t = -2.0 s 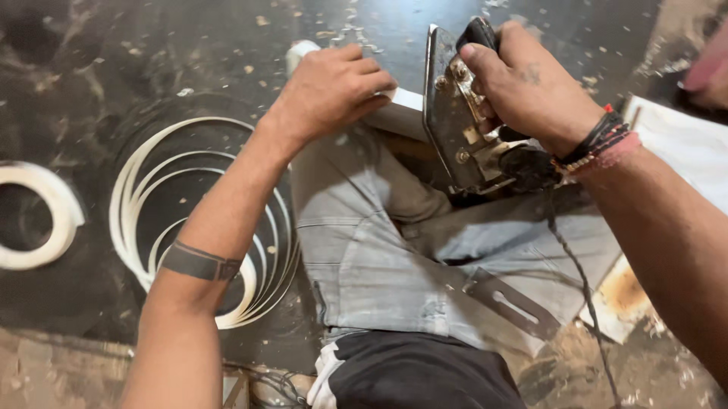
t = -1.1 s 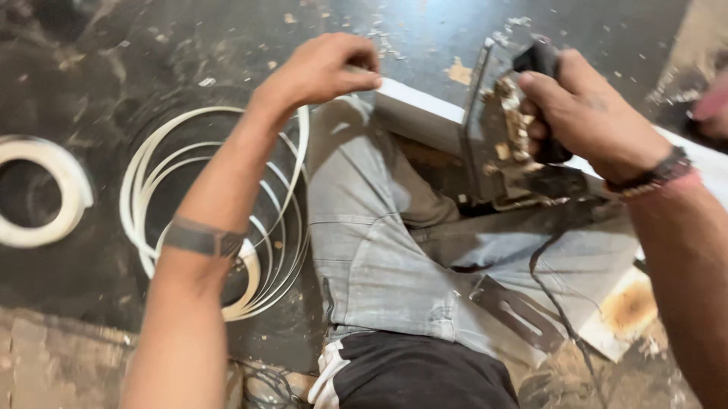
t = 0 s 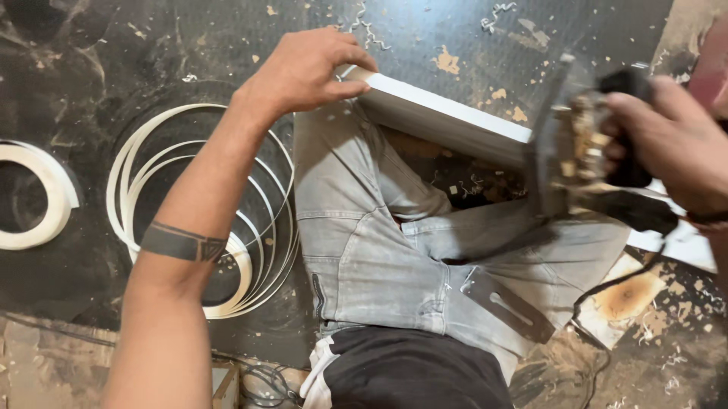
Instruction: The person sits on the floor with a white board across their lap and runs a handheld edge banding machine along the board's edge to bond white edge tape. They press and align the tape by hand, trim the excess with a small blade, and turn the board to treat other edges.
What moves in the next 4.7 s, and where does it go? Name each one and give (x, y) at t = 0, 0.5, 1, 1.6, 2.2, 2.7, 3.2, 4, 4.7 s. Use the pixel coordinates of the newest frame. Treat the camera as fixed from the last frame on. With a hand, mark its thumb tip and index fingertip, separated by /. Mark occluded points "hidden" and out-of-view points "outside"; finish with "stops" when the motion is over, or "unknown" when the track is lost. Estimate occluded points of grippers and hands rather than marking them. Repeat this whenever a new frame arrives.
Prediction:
metal clothes iron with black handle: (582, 145) (399, 87) (396, 78) (398, 82) (448, 107) (702, 214) (625, 309) (631, 309) (631, 309)
white laminated board: (483, 131) (470, 119) (476, 114) (479, 118) (499, 135) (508, 145) (531, 164) (521, 155) (498, 145)
loose coil of white edge tape: (205, 210) (194, 209) (186, 209) (203, 211) (209, 208) stops
left hand: (360, 88)/(366, 67) (355, 70)/(351, 64) (367, 70)/(358, 76) (254, 99)/(247, 83) (360, 73)/(366, 36) (371, 104)/(375, 80) (408, 123)/(409, 104) (430, 135)/(437, 106) (524, 156)/(525, 138)
right hand: (606, 97)/(605, 116) (392, 17)/(408, 24) (404, 13)/(419, 21) (399, 16)/(416, 24) (448, 45)/(462, 54) outside (640, 284)/(652, 281) outside (617, 188)/(625, 177)

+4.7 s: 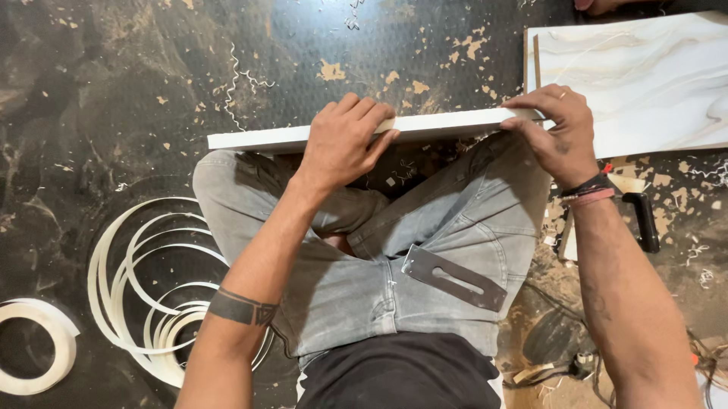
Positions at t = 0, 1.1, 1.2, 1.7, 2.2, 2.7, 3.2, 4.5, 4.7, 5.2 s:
white laminated board: (378, 131) (364, 129) (376, 129) (399, 120) (396, 128) (386, 113) (374, 123) (375, 130) stops
left hand: (397, 133)/(388, 117) (240, 74)/(241, 81) (280, 76)/(265, 67) (302, 141)/(271, 72) (283, 148)/(266, 121) (452, 136)/(458, 53) (286, 94)/(271, 62) (370, 91)/(345, 62) (355, 102)/(335, 76) (358, 102)/(341, 87)
right hand: (503, 121)/(508, 107) (444, 39)/(448, 47) (511, 36)/(507, 60) (514, 43)/(498, 61) (270, 155)/(250, 96) (488, 122)/(495, 55) (438, 141)/(427, 62) (569, 103)/(554, 106) (566, 113)/(558, 118) (560, 116)/(570, 119)

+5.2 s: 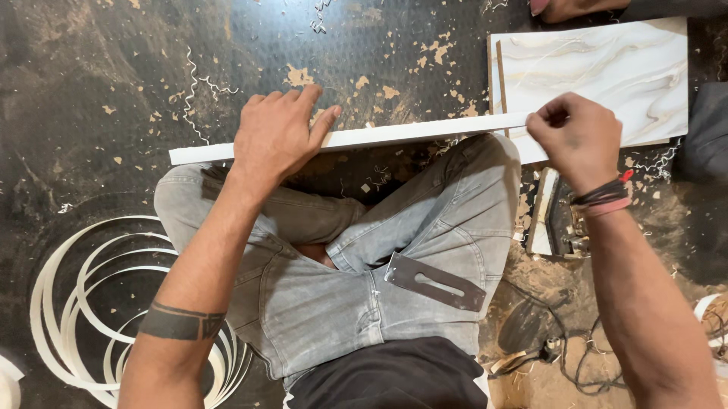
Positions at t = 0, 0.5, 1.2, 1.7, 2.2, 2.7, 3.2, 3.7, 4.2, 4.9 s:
white laminated board: (350, 141) (352, 142) (354, 140) (352, 137) (361, 139) (365, 134) (375, 141) (361, 147) (353, 143) (358, 140)
flat slotted metal blade: (436, 283) (436, 283) (436, 283) (436, 283) (390, 261) (325, 154) (260, 101) (403, 70) (480, 43) (350, 90)
left hand: (334, 110)/(315, 94) (335, 114)/(314, 106) (293, 120)/(274, 109) (318, 229)/(322, 219) (410, 256)/(409, 248) (351, 157)/(366, 132) (320, 129)/(346, 128) (456, 114)/(453, 116) (482, 54)/(499, 25) (345, 105)/(343, 85)
right hand: (528, 120)/(536, 123) (540, 68)/(539, 88) (450, 82)/(454, 74) (579, 89)/(524, 89) (542, 104)/(511, 105) (524, 135)/(510, 109) (501, 132)/(499, 124) (496, 132)/(496, 128) (497, 135)/(510, 109) (359, 99)/(346, 70)

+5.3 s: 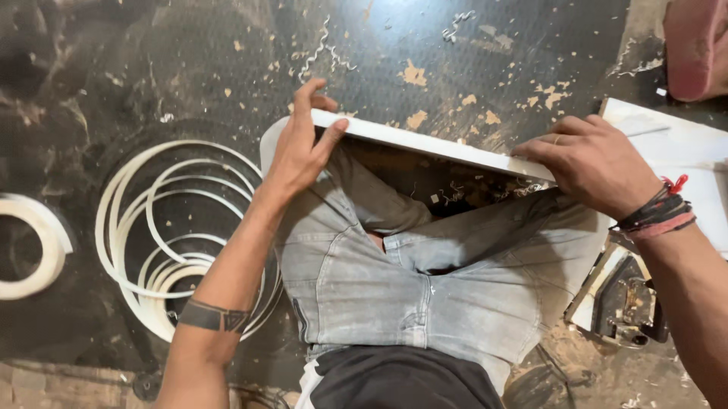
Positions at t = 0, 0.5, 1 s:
white laminated board: (449, 152) (446, 152) (423, 140)
flat slotted metal blade: (557, 148) (438, 106) (352, 71)
left hand: (345, 118)/(317, 76) (361, 136)/(330, 82) (349, 128)/(309, 67)
right hand: (538, 162)/(518, 148) (426, 116)/(405, 118) (331, 66)/(310, 63)

